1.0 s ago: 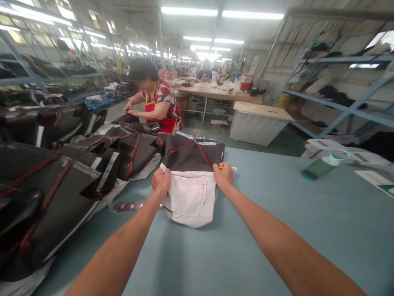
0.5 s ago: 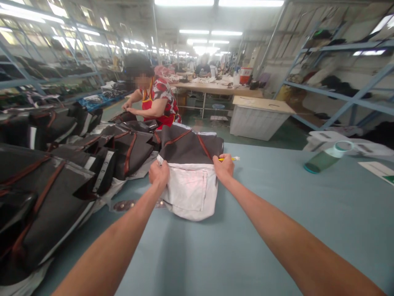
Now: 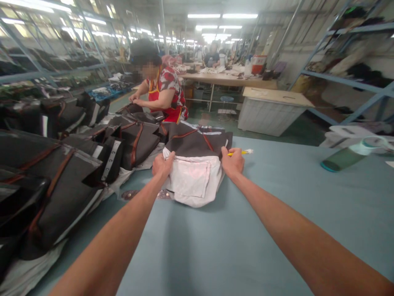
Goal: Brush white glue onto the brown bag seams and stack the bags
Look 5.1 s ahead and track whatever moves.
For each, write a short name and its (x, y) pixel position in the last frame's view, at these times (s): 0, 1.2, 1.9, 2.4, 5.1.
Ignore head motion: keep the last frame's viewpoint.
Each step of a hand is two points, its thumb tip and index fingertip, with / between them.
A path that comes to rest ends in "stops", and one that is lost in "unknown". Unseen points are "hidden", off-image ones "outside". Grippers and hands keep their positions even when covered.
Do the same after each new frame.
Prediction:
dark brown bag with white lining: (195, 160) (191, 148) stops

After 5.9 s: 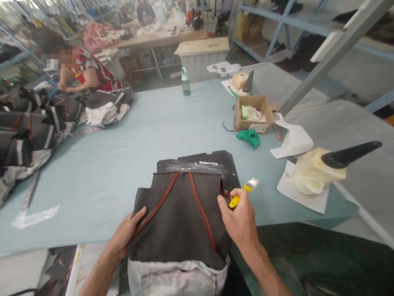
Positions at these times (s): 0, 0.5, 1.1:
dark brown bag with white lining: (180, 234) (188, 214) (190, 207)
yellow-handled glue brush: (243, 194) (233, 184) (236, 186)
left hand: (149, 209)/(153, 212) (167, 194)/(166, 199) (172, 192)/(165, 186)
right hand: (220, 195)/(229, 196) (219, 187)/(223, 186) (223, 188)/(227, 188)

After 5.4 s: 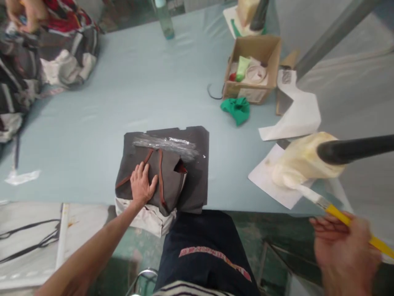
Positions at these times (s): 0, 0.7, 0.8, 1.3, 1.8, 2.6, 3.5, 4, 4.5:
dark brown bag with white lining: (151, 187) (158, 190) stops
yellow-handled glue brush: (342, 217) (164, 167) (173, 163) (182, 161) (151, 135) (130, 133) (134, 134) (136, 136) (137, 134)
left hand: (156, 177)/(148, 166) (155, 178)/(147, 166) (155, 177)/(148, 165) (166, 167)/(148, 158) (158, 165)/(148, 158) (155, 167)/(153, 160) (171, 161)/(162, 153) stops
right hand: (342, 216)/(339, 219) (167, 159)/(169, 164) (175, 155)/(177, 161) (184, 153)/(187, 159) (146, 131)/(153, 135) (125, 133)/(133, 134) (130, 135)/(138, 137) stops

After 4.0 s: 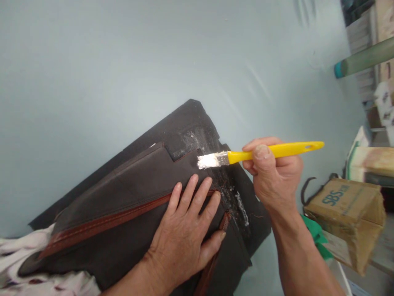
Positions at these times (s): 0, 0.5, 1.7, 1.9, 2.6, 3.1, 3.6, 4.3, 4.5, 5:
yellow-handled glue brush: (260, 154) (255, 145) (257, 137) (255, 140) (264, 140) (266, 148) (275, 165) (291, 206) (293, 196) (309, 224)
left hand: (224, 230)/(219, 196) (222, 228)/(218, 197) (220, 226)/(218, 196) (220, 226)/(218, 197) (212, 223)/(215, 211) (210, 222)/(213, 214) (207, 220)/(212, 213) (205, 217)/(211, 211) (205, 218)/(211, 212) (212, 223)/(214, 212)
right hand: (254, 142)/(239, 152) (252, 133)/(236, 145) (252, 124)/(237, 138) (244, 125)/(235, 143) (262, 133)/(238, 145) (262, 139)/(237, 144) (270, 158)/(246, 164) (279, 194)/(261, 200) (288, 193)/(261, 190) (301, 215)/(272, 213)

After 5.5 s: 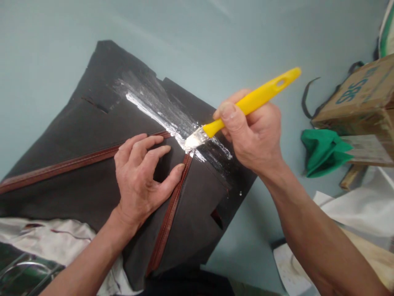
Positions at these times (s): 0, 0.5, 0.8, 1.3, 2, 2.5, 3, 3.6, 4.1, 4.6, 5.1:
yellow-handled glue brush: (242, 109) (258, 128) (288, 150) (313, 173) (337, 187) (269, 137) (226, 113) (227, 120) (221, 151) (270, 151) (255, 164)
left hand: (176, 165)/(173, 151) (176, 163)/(174, 151) (176, 163)/(173, 151) (176, 163)/(175, 149) (173, 162)/(174, 151) (171, 167)/(170, 160) (174, 171)/(170, 176) stops
right hand: (223, 100)/(216, 124) (250, 126)/(233, 141) (273, 143)/(251, 156) (294, 166)/(277, 180) (303, 177)/(292, 191) (247, 129)/(238, 148) (202, 109)/(200, 124) (199, 117)/(196, 124) (187, 147)/(187, 146) (254, 142)/(239, 150) (241, 162)/(234, 161)

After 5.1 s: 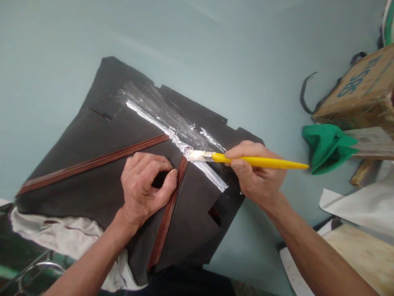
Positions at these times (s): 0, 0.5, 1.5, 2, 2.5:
yellow-handled glue brush: (246, 161) (261, 158) (140, 90) hidden (346, 282)
left hand: (172, 169)/(171, 175) (171, 169)/(170, 175) (168, 171)/(167, 176) (169, 170)/(167, 177) (189, 212)/(167, 182)
right hand: (233, 160)/(227, 159) (231, 157)/(227, 155) (123, 94)/(129, 101) unknown

